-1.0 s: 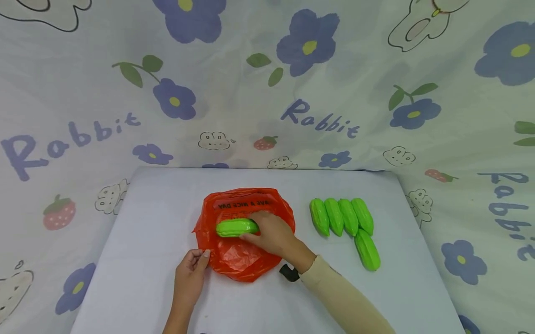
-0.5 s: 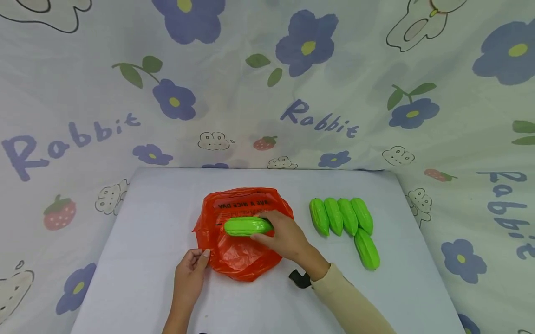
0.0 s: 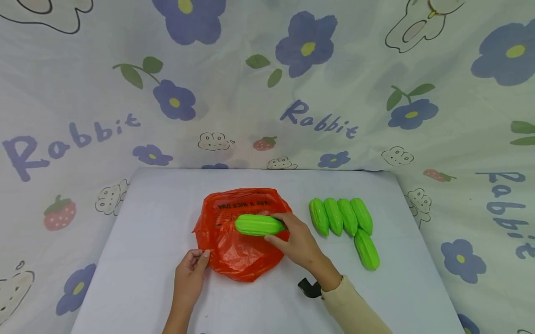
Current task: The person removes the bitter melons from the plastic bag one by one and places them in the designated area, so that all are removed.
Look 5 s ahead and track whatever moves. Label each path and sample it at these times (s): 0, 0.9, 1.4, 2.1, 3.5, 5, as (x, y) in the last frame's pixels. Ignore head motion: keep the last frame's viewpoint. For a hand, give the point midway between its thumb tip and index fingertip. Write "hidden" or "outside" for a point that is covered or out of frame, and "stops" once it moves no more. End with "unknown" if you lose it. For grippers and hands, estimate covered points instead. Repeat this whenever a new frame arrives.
green bitter melon: (260, 225) (292, 225) (314, 233) (333, 243) (351, 250) (350, 251)
right hand: (260, 229) (291, 236) (312, 246) (330, 257) (350, 266) (352, 264)

